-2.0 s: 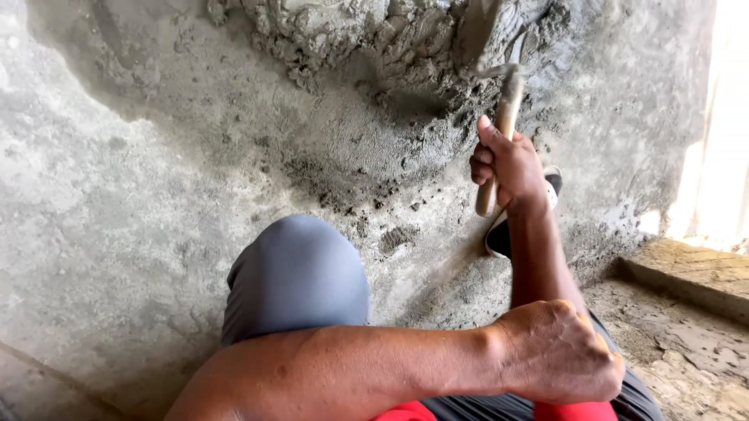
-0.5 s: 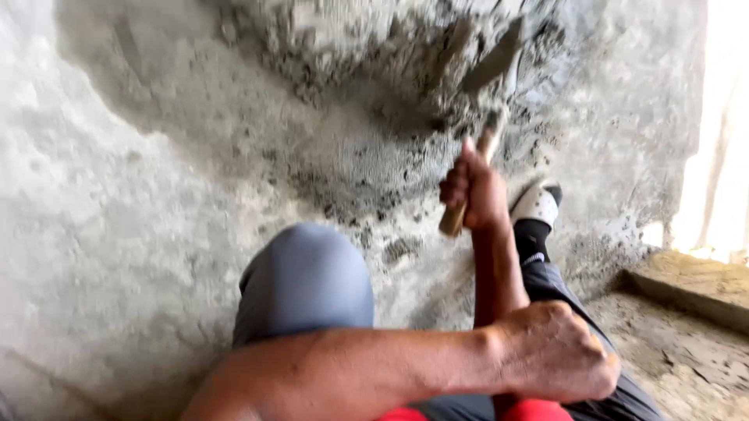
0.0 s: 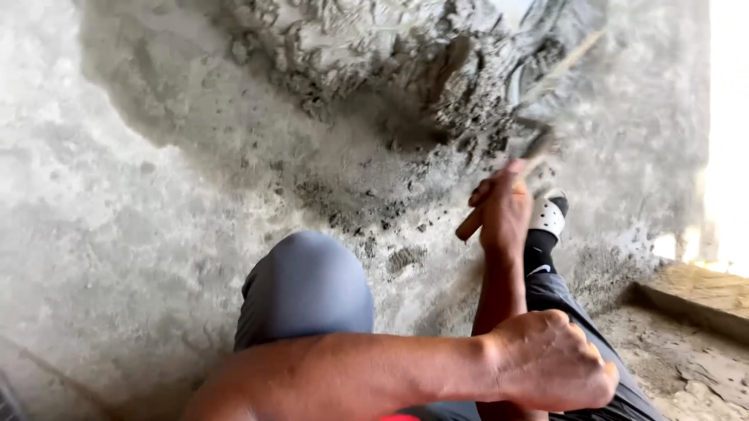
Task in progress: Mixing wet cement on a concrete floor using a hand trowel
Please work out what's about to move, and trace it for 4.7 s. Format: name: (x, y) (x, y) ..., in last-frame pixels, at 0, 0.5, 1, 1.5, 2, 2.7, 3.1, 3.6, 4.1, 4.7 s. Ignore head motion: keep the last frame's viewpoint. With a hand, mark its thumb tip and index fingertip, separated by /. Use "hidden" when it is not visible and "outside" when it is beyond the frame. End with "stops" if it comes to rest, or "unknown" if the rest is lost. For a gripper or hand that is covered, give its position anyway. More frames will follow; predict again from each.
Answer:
wooden-handled hand trowel: (532, 143) (450, 181) (465, 150) (484, 137) (466, 161) (478, 153) (491, 182) (427, 226) (419, 242) (479, 133)
left hand: (593, 365)/(572, 369) (585, 358)/(563, 368) (582, 361)/(561, 368) (581, 367)/(560, 372) (578, 359)/(551, 369) (587, 365)/(564, 372) (598, 381)/(567, 390) (538, 340)/(524, 324) (523, 355)/(515, 339) (556, 340)/(541, 331)
right hand: (511, 160)/(491, 175) (436, 200)/(428, 216) (464, 167)/(449, 190) (469, 166)/(454, 186) (467, 172)/(454, 200) (481, 166)/(468, 200) (479, 217)/(467, 246) (467, 265)/(447, 289) (445, 264)/(420, 269) (478, 148)/(455, 165)

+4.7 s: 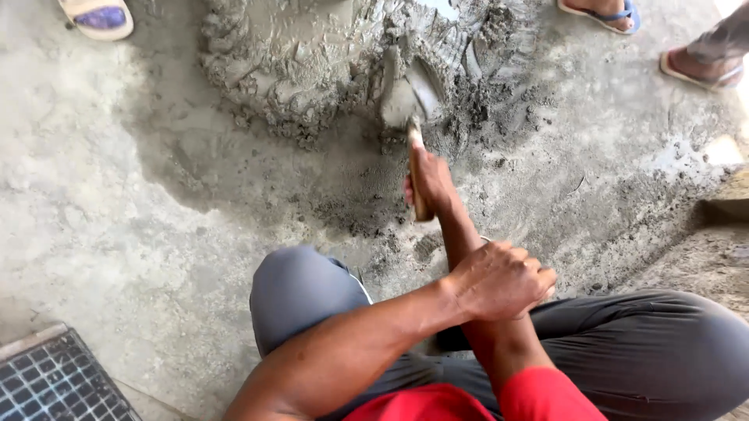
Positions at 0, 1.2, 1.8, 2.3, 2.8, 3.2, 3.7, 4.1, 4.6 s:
wooden-handled hand trowel: (414, 131) (422, 122) (415, 119) (415, 146) (415, 128) (412, 145) (409, 121) (415, 145) (411, 118)
left hand: (546, 285)/(531, 281) (529, 247)/(521, 260) (533, 251)/(525, 257) (527, 248)/(526, 255) (526, 247)/(524, 257) (524, 246)/(524, 258) (521, 239)/(519, 254) stops
right hand: (417, 143)/(409, 164) (432, 124)/(422, 146) (426, 123)/(418, 145) (428, 155)/(418, 174) (424, 134)/(412, 154) (423, 153)/(413, 173) (419, 130)/(407, 149) (426, 156)/(417, 175) (418, 124)/(408, 144)

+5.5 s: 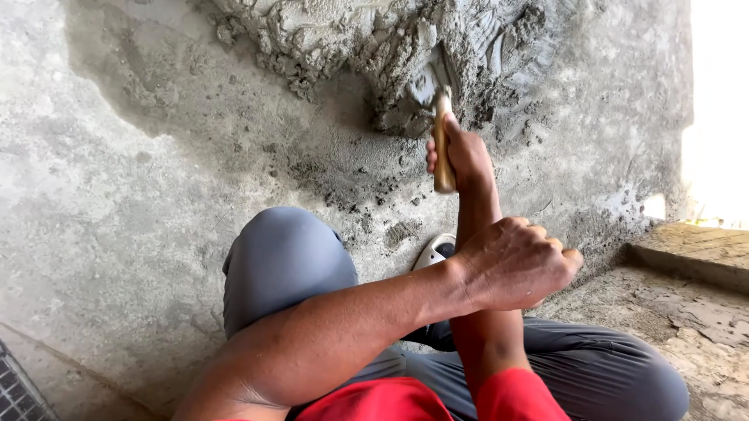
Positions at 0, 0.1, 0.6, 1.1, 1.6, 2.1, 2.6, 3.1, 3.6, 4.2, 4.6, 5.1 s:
wooden-handled hand trowel: (444, 105) (443, 119) (439, 110) (438, 162) (433, 117) (437, 169) (431, 131) (495, 114) (492, 101) (480, 116) (455, 116) (431, 89)
left hand: (550, 257)/(543, 270) (550, 256)/(545, 267) (551, 257)/(544, 269) (551, 258)/(546, 270) (549, 261)/(540, 275) (548, 259)/(546, 270) (552, 259)/(543, 266) (577, 286)/(560, 278) (574, 280)/(554, 275) (559, 281)/(538, 278) (554, 280)/(535, 276) (554, 276)/(534, 274)
right hand: (450, 117)/(433, 135) (450, 133)/(433, 151) (448, 116)/(432, 134) (448, 174)/(433, 193) (441, 124)/(425, 141) (446, 181)/(432, 198) (437, 145)/(424, 161) (471, 150)/(479, 143) (456, 141)/(484, 126) (456, 132)/(443, 145) (440, 139)/(429, 153) (428, 109)/(412, 126)

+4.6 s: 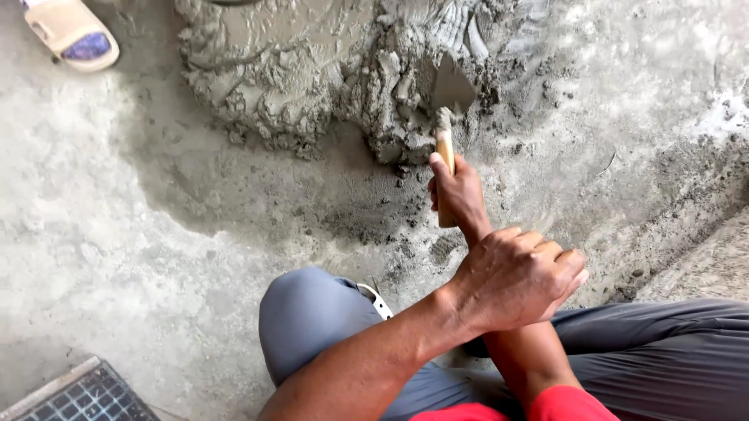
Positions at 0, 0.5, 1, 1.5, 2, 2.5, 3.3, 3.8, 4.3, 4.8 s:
wooden-handled hand trowel: (444, 129) (412, 115) (432, 145) (445, 178) (430, 173) (427, 183) (425, 124) (420, 141) (427, 186) (419, 162)
left hand: (578, 271)/(556, 272) (576, 267)/(553, 270) (570, 271)/(550, 270) (602, 280)/(576, 283) (512, 278)/(497, 277) (505, 281)/(491, 271) (509, 266)/(504, 255) (514, 281)/(507, 256) (507, 270)/(500, 263) (506, 282)/(498, 259)
right hand: (436, 156)/(433, 171) (415, 134)/(409, 152) (432, 166)/(427, 185) (438, 202)/(437, 220) (416, 202)/(424, 209) (417, 210)/(430, 201) (421, 141)/(434, 123) (417, 162)/(431, 146) (429, 226)/(434, 200) (413, 185)/(426, 164)

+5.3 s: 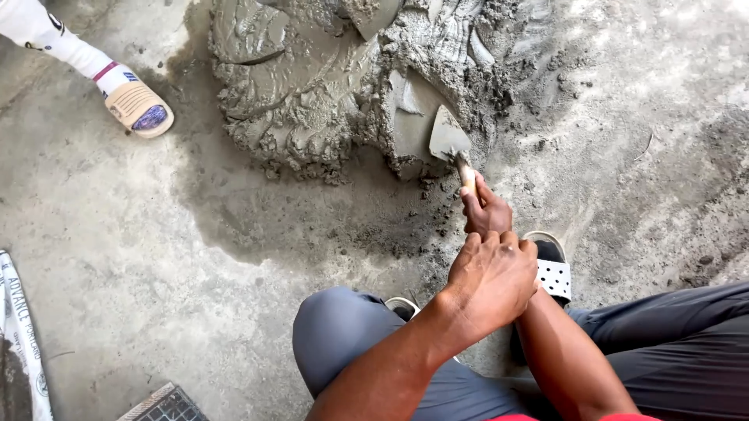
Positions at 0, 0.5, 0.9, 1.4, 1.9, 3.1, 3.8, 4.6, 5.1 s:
wooden-handled hand trowel: (463, 168) (446, 155) (448, 167) (423, 158) (419, 156) (444, 161) (451, 180) (449, 170) (446, 150)
right hand: (461, 190)/(474, 174) (447, 172)/(453, 161) (448, 190)/(457, 176) (422, 180)/(433, 162) (414, 180)/(424, 160) (442, 183)/(452, 164) (448, 197)/(458, 183) (448, 190)/(457, 176) (442, 171)/(453, 154)

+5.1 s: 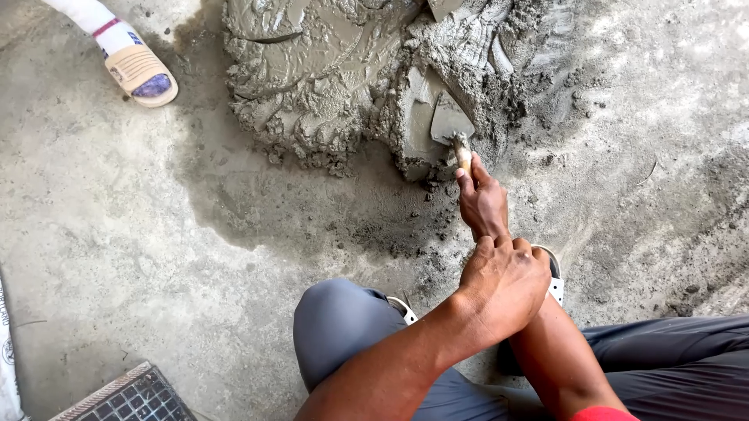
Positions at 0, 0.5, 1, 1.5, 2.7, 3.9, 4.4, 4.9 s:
wooden-handled hand trowel: (462, 151) (467, 159) (460, 170) (459, 154) (455, 149) (452, 150) stops
left hand: (531, 275)/(523, 260) (529, 273)/(522, 260) (528, 271)/(523, 258) (528, 273)/(522, 261) (525, 271)/(514, 262) (513, 272)/(505, 264) stops
right hand: (456, 171)/(469, 156) (459, 180)/(472, 164) (458, 192)/(472, 176) (453, 174)/(466, 157) (451, 171)/(464, 153) (446, 172)/(461, 178) stops

